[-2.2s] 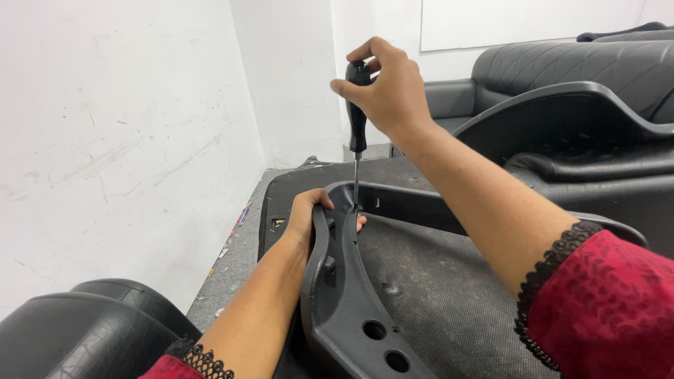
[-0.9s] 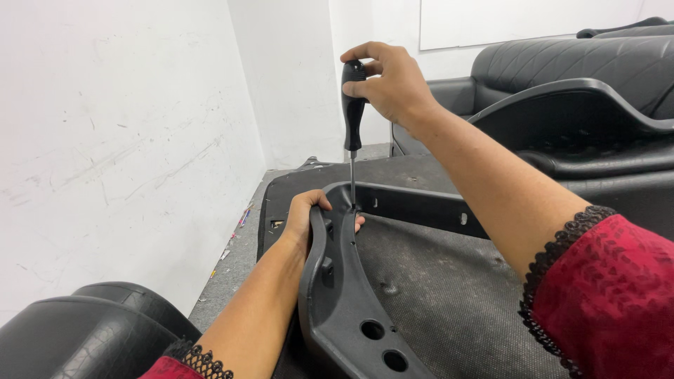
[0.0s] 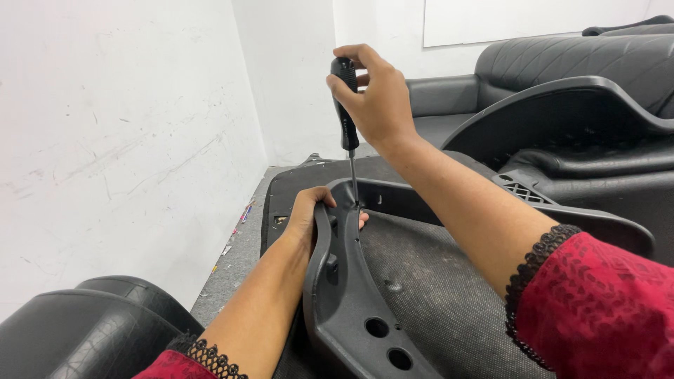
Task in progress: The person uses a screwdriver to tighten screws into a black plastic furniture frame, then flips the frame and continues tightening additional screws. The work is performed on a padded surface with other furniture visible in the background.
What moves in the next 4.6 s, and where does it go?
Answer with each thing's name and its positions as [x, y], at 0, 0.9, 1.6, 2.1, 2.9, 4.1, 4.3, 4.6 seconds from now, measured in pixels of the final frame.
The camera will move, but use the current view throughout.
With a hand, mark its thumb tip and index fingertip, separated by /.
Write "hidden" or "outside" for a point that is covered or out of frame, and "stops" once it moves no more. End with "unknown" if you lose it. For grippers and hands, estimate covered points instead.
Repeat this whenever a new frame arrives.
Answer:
black-handled screwdriver: [349, 128] [371, 128] [360, 129] stops
right hand: [332, 81]/[339, 61] [357, 83]/[371, 61] [350, 82]/[350, 58] [344, 86]/[350, 61] [348, 111]/[349, 53] [348, 87]/[348, 59] [347, 84]/[340, 55] [340, 77]/[353, 62]

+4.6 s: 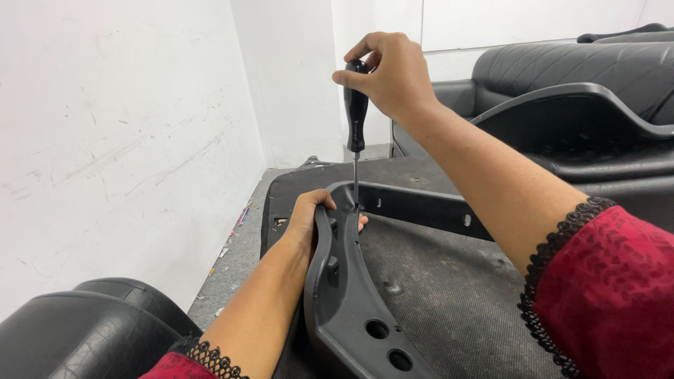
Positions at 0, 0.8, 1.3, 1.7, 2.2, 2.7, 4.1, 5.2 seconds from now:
left hand: [333, 203]/[355, 211] [333, 204]/[354, 211] [333, 206]/[328, 181] stops
right hand: [340, 80]/[353, 65] [336, 89]/[339, 65] [337, 85]/[336, 64] [330, 91]/[334, 64] [338, 88]/[340, 63] [343, 95]/[333, 66] [338, 86]/[335, 58] [325, 98]/[329, 67]

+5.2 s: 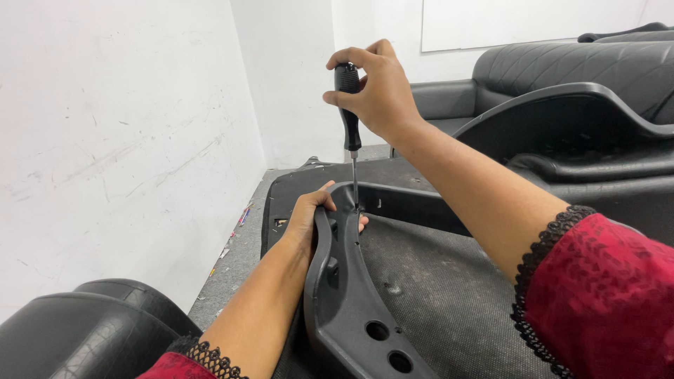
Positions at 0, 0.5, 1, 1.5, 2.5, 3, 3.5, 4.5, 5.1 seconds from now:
right hand: [326, 99]/[331, 69] [338, 97]/[337, 63] [337, 74]/[332, 56] [328, 82]/[338, 64] [335, 76]/[327, 61] [337, 70]/[331, 60] [327, 74]/[329, 65] [314, 85]/[329, 61] [332, 77]/[338, 65]

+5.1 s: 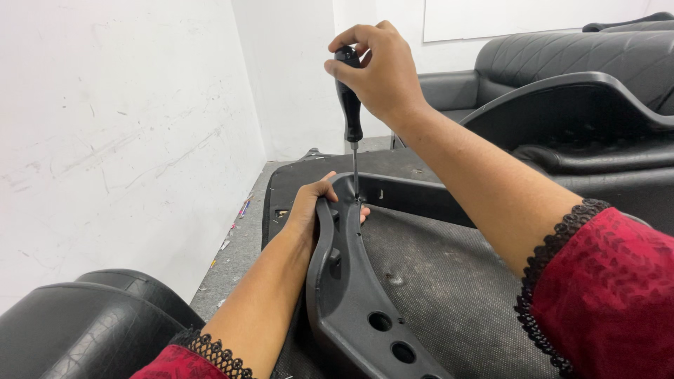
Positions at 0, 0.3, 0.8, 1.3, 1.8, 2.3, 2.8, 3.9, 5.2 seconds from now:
black-handled screwdriver: [353, 121] [349, 121] [352, 121] [350, 122] [352, 122] [354, 121] [371, 120] [398, 95] [446, 251]
black plastic armrest frame: [358, 276] [359, 276] [358, 277] [358, 277] [358, 277] [358, 275] [358, 276] [556, 225] [556, 225]
left hand: [334, 197]/[331, 172] [334, 198]/[331, 173] [332, 197]/[331, 172] [334, 197]/[330, 173] [333, 197]/[330, 173] [334, 196]/[332, 171] [336, 192]/[335, 172] [352, 195]/[350, 192] [426, 222]/[428, 219]
right hand: [332, 68]/[338, 55] [339, 57]/[331, 51] [333, 63]/[347, 53] [338, 67]/[335, 47] [339, 71]/[338, 51] [340, 107]/[338, 47] [361, 99]/[370, 41] [399, 68]/[421, 8] [454, 265]/[463, 236]

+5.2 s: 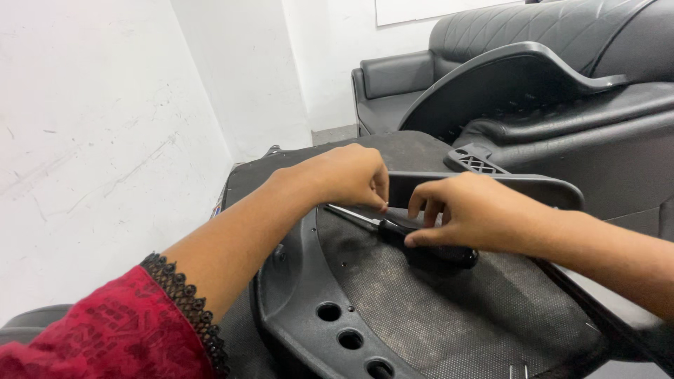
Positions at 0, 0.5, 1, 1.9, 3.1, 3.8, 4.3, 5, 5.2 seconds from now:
black-handled screwdriver: [402, 235] [434, 217] stops
black plastic armrest frame: [312, 279] [312, 279] [312, 279] [312, 279] [312, 279] [312, 279] [444, 185] [428, 238] [434, 207]
small screw: hidden [481, 181] [586, 193] outside hidden hidden hidden hidden hidden
left hand: [379, 209]/[381, 206] [470, 188]/[468, 187] [588, 187]/[580, 200] outside outside [615, 131]/[616, 121] [358, 168]/[345, 139] [274, 141]/[283, 154] [243, 93]/[279, 122]
right hand: [408, 248]/[415, 218] [482, 189]/[481, 179] [601, 204]/[593, 191] outside outside [628, 144]/[622, 136] [531, 199]/[523, 156] [523, 129]/[517, 132] [528, 93]/[523, 96]

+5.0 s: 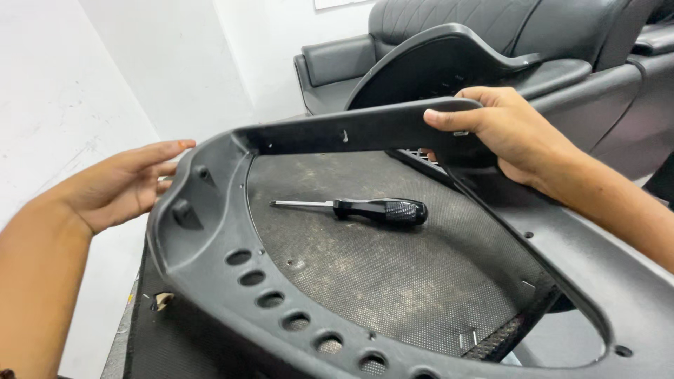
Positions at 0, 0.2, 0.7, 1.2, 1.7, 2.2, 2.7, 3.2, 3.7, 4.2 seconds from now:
black-handled screwdriver: [353, 208] [353, 208] [353, 208] [353, 208] [353, 208] [353, 208] [353, 208] [353, 208] [368, 149] [365, 153]
black plastic armrest frame: [358, 232] [359, 201] [328, 160] [325, 124] [366, 99] [404, 56] [445, 49] [440, 13] hidden hidden
left hand: [180, 144]/[200, 156] [130, 93]/[189, 122] [209, 106]/[226, 118] [187, 76]/[205, 89] [252, 65]/[258, 79] [333, 57]/[343, 69] [399, 76]/[397, 87] [387, 86]/[386, 96] [384, 164]/[362, 165] [374, 162]/[363, 164]
right hand: [429, 118]/[428, 122] [430, 83]/[430, 85] [412, 60]/[421, 65] [421, 148]/[415, 163] [456, 151]/[442, 145] [470, 71]/[464, 70] [490, 44]/[487, 51] [500, 1]/[481, 16] [413, 102]/[408, 102] [378, 182]/[376, 158]

